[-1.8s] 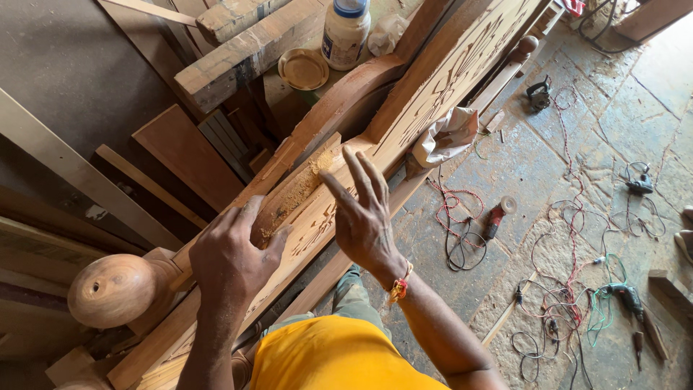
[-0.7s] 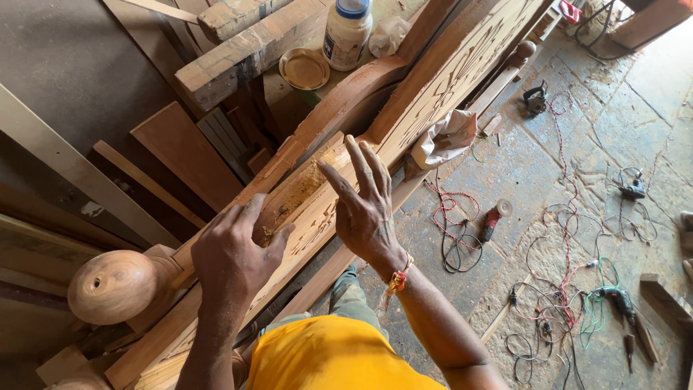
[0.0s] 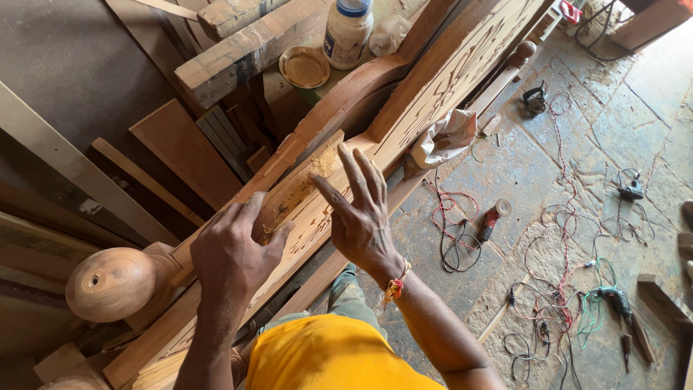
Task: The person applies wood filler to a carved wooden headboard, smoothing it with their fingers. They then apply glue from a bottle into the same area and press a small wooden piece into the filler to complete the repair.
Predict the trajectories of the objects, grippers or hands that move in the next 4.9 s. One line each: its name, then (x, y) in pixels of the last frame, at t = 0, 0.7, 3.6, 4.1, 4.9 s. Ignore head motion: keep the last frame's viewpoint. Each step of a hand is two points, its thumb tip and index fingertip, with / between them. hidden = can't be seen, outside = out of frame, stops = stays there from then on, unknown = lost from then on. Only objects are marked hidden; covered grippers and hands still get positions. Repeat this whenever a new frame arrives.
thin wooden strip: (285, 182) (284, 182) hidden (274, 188) (274, 195)
left hand: (288, 227)/(259, 195) (287, 226)/(256, 195) (275, 216)/(239, 200) (275, 231)/(243, 207) (292, 221)/(262, 191)
right hand: (343, 204)/(313, 175) (337, 205)/(309, 181) (460, 132)/(456, 129) (391, 143)/(386, 138) (304, 181)/(296, 176)

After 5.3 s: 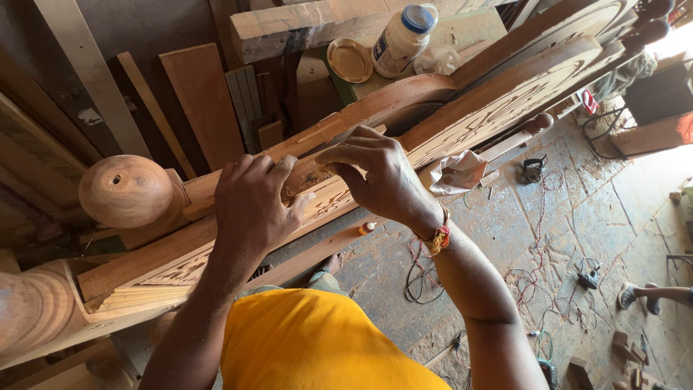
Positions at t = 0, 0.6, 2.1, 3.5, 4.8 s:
right hand: (330, 168)/(322, 157) (361, 167)/(343, 145) (330, 212)/(331, 164) (342, 204)/(348, 155) (324, 214)/(334, 165)

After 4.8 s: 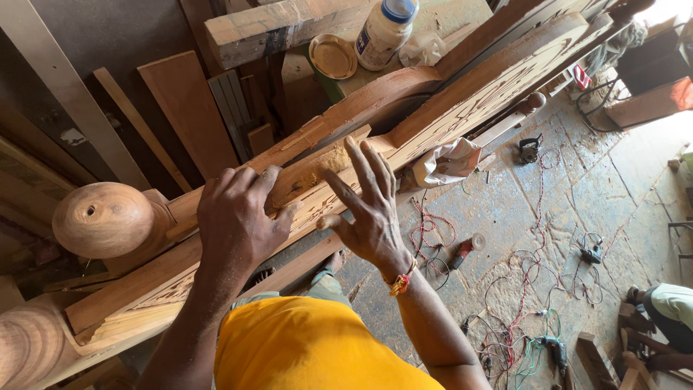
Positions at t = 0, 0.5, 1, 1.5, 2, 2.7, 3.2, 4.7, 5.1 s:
right hand: (316, 221)/(323, 169) (306, 229)/(314, 172) (305, 231)/(310, 180) (308, 217)/(313, 168) (302, 223)/(307, 171) (298, 221)/(300, 174) (298, 230)/(299, 178) (299, 237)/(301, 186) (295, 237)/(296, 188)

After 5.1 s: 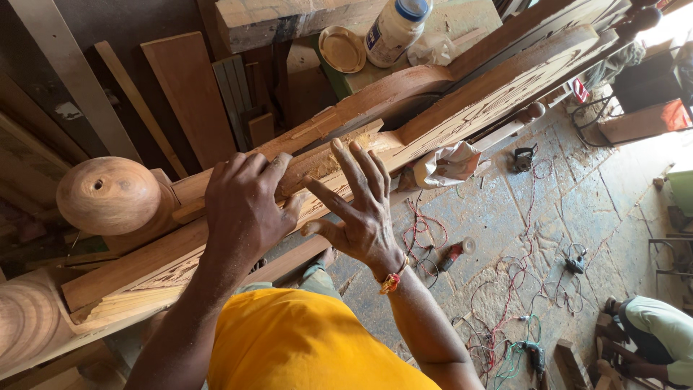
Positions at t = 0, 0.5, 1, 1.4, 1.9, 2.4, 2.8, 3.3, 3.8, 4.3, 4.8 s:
thin wooden strip: (296, 164) (295, 163) (295, 164) (295, 163) (293, 164) (292, 166) (292, 165) (290, 164) (292, 157) (276, 155) hidden
left hand: (302, 198)/(282, 155) (303, 198)/(282, 155) (303, 199)/(282, 155) (304, 199)/(282, 157) (301, 199)/(281, 158) (302, 198)/(281, 157) (301, 198)/(281, 158) (299, 197)/(277, 156) (288, 197)/(261, 159) (271, 203)/(235, 164) (270, 209)/(221, 178)
right hand: (303, 227)/(306, 178) (308, 224)/(313, 175) (303, 227)/(309, 175) (317, 207)/(329, 154) (323, 202)/(330, 154) (326, 197)/(333, 153) (326, 199)/(335, 151) (331, 195)/(343, 149) (462, 188)/(460, 183) (449, 165)/(448, 163) (433, 160)/(431, 158)

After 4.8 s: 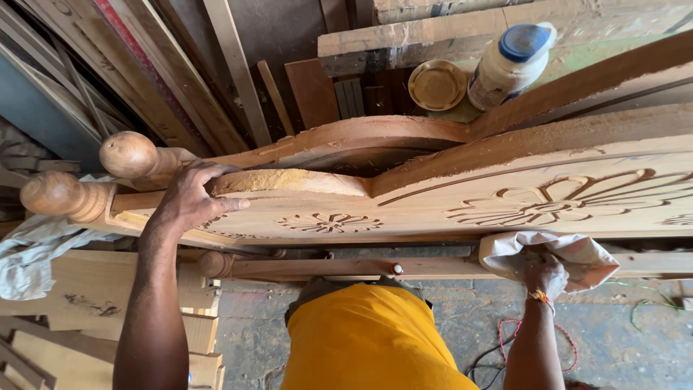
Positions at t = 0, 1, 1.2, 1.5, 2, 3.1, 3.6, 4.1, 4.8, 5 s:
small glue bottle with white nozzle: (394, 269) (394, 269) (394, 269) (394, 269) (394, 269) (389, 303) (355, 280) (323, 244) (335, 243) (336, 241)
left hand: (247, 208)/(234, 171) (254, 209)/(240, 180) (253, 206)/(240, 178) (256, 204)/(240, 181) (242, 204)/(230, 177) (283, 187)/(268, 152) unknown
right hand: (538, 247)/(539, 244) (425, 284)/(436, 283) (396, 293)/(414, 292) (381, 286)/(406, 283) (375, 273)/(408, 265) (387, 292)/(401, 290) (332, 292)/(359, 288) (301, 267)/(324, 250) (316, 259)/(337, 241) (316, 257)/(338, 240)

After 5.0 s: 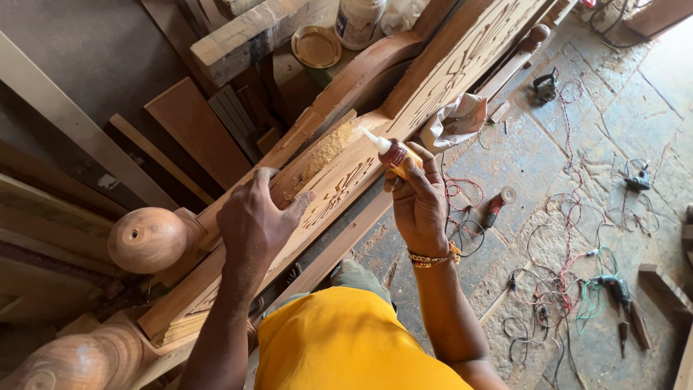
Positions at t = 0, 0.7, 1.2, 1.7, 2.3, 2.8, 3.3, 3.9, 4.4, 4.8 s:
small glue bottle with white nozzle: (397, 156) (408, 131) (399, 125) (391, 122) (386, 123) stops
left hand: (311, 197)/(271, 175) (303, 197)/(270, 170) stops
right hand: (412, 163)/(410, 145) (424, 132)/(431, 120) (411, 125)/(426, 109) (398, 125)/(418, 105) (387, 126)/(412, 102) (382, 128)/(407, 105) (378, 130)/(403, 105) stops

